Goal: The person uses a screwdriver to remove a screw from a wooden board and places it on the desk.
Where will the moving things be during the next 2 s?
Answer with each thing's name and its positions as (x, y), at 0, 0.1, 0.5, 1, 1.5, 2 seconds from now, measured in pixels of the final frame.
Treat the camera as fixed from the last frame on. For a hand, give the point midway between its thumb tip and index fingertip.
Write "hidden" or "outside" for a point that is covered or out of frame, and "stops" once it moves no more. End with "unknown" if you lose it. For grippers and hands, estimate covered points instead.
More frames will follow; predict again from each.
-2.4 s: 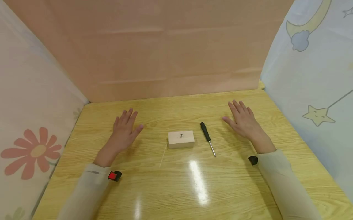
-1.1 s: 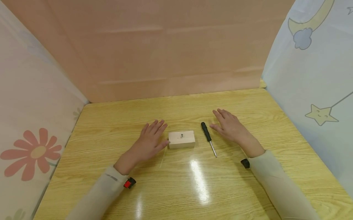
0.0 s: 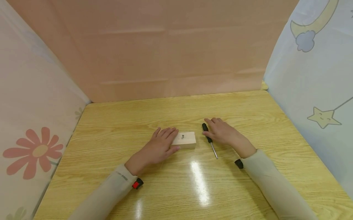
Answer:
right hand: (207, 126) (206, 127) (205, 128) (205, 129) (205, 130) (202, 121)

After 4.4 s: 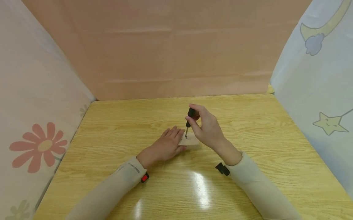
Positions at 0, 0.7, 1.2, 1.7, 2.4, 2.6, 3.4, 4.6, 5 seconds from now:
right hand: (190, 113) (189, 117) (186, 119) (186, 119) (188, 118) (187, 119) stops

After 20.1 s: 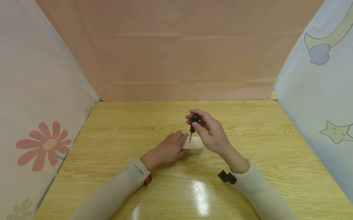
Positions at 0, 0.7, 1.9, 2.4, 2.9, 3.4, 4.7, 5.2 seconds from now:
black-handled screwdriver: (192, 128) (192, 129) (196, 127) (199, 127) (203, 128) (207, 132) (213, 141) (213, 144)
right hand: (194, 119) (193, 119) (197, 117) (201, 117) (206, 116) (209, 116) (212, 123) (212, 128)

